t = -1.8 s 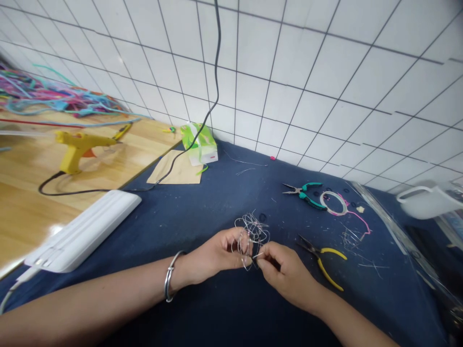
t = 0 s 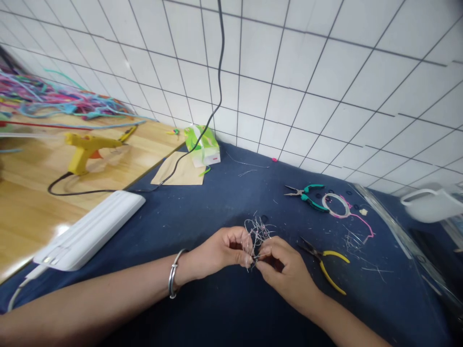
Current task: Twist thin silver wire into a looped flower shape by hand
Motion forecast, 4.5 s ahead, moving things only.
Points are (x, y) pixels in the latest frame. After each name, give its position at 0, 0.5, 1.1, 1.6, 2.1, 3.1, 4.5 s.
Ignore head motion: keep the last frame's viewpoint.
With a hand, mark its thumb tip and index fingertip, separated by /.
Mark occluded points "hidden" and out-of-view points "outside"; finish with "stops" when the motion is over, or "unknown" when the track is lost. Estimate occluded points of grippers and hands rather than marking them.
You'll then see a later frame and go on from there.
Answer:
looped silver wire flower: (256, 241) (257, 238) (261, 235) (266, 234) (263, 235) (255, 237) (257, 245)
left hand: (253, 261)/(250, 253) (252, 253)/(248, 247) (247, 251)/(250, 251) (244, 259)/(240, 268) (237, 278)/(221, 272) (252, 254)/(254, 260) (251, 260)/(249, 258)
right hand: (261, 263)/(258, 263) (260, 263)/(259, 264) (266, 258)/(264, 260) (269, 256)/(268, 261) (271, 256)/(270, 259) (261, 261)/(258, 261) (267, 266)/(259, 270)

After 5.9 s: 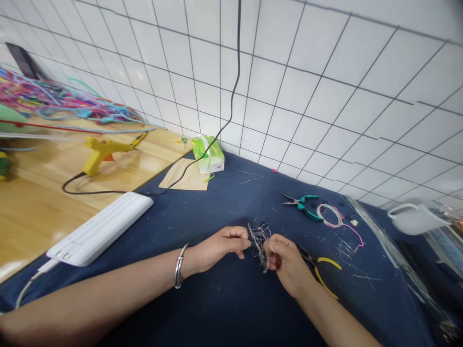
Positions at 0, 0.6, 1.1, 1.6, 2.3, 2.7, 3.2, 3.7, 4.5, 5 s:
looped silver wire flower: (260, 245) (257, 240) (259, 237) (259, 237) (262, 237) (260, 237) (268, 228) stops
left hand: (251, 242)/(245, 248) (251, 239)/(253, 244) (256, 253)/(253, 248) (250, 242)/(250, 245) (248, 248)/(253, 252) (247, 251)/(252, 254) (253, 245)/(260, 248) (250, 241)/(260, 245) stops
right hand: (269, 244)/(275, 253) (256, 247)/(263, 257) (254, 254)/(258, 260) (260, 253)/(256, 255) (260, 250)/(253, 243) (258, 247)/(257, 256) (261, 242)/(257, 246) (261, 240)/(256, 242) stops

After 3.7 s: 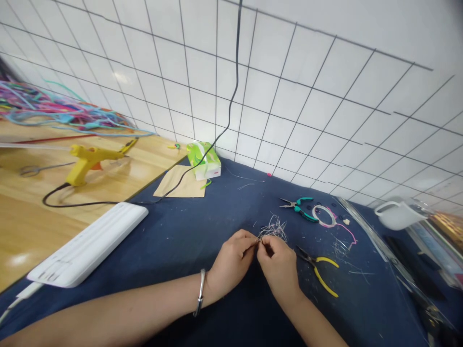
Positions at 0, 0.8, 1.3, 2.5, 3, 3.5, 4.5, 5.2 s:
left hand: (254, 245)/(264, 249) (254, 244)/(260, 249) (253, 245)/(262, 249) (252, 248)/(262, 250) (251, 242)/(255, 249) (255, 246)/(256, 254) (252, 238)/(254, 240) (253, 241)/(254, 248)
right hand: (264, 244)/(260, 246) (261, 243)/(259, 247) (263, 244)/(259, 246) (263, 247)/(262, 252) (264, 247)/(256, 241) (256, 250)/(252, 237) (260, 248)/(256, 246) (260, 250)/(255, 247)

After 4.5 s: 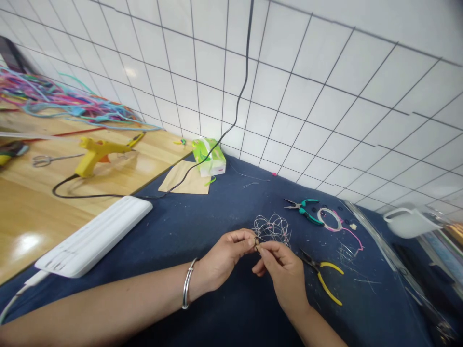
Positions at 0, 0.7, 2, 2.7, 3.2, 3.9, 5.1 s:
looped silver wire flower: (271, 232) (269, 231) (269, 233) (273, 246) (269, 243) (267, 247) (261, 254)
left hand: (256, 240)/(258, 243) (257, 244)/(257, 250) (256, 252)/(253, 256) (255, 252)/(247, 251) (249, 257)/(256, 253) (249, 247)/(254, 250) (261, 258)/(261, 258)
right hand: (264, 251)/(260, 248) (263, 253)/(258, 249) (269, 257)/(274, 261) (283, 271)/(288, 270) (262, 258)/(262, 260) (264, 257)/(266, 264) (267, 254)/(269, 264)

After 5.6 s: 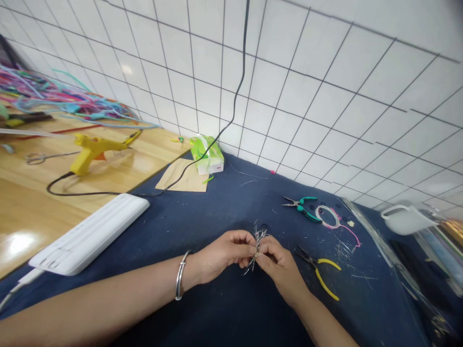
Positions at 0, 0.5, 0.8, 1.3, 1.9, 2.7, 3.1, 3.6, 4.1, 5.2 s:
looped silver wire flower: (255, 249) (255, 252) (254, 252) (256, 249) (256, 251) (258, 248) (253, 250) (244, 248) (246, 257) (249, 281)
left hand: (257, 250)/(256, 249) (255, 251)/(252, 255) (253, 251)/(249, 252) (257, 250)/(253, 253) (250, 261)/(254, 254) (241, 252)/(251, 254) (235, 255)/(241, 260) (236, 240)/(232, 239) (250, 235)/(238, 241) (246, 253)/(252, 257)
right hand: (258, 254)/(258, 262) (257, 256)/(261, 265) (262, 254)/(267, 266) (264, 249)/(264, 259) (262, 253)/(266, 263) (267, 250)/(272, 259) (257, 260)/(266, 265) (260, 259)/(269, 267) (253, 273)/(254, 282) (258, 261)/(258, 266)

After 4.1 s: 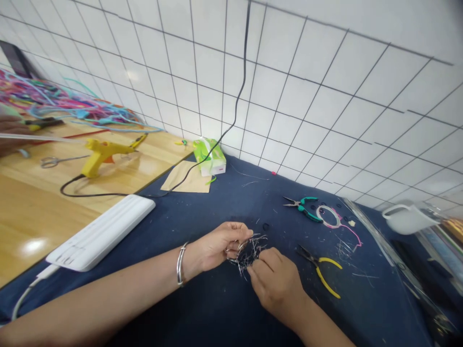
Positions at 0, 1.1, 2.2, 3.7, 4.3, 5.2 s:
looped silver wire flower: (249, 254) (251, 276) (250, 287) (248, 269) (249, 282) (253, 293)
left hand: (252, 233)/(241, 238) (248, 250)/(255, 253) (257, 255)/(257, 260) (249, 249)/(249, 250) (249, 254)/(252, 257) (256, 258)/(255, 260)
right hand: (255, 269)/(256, 278) (260, 257)/(260, 263) (262, 263)/(257, 264) (258, 268)/(249, 262) (262, 258)/(257, 255) (261, 259)/(258, 265)

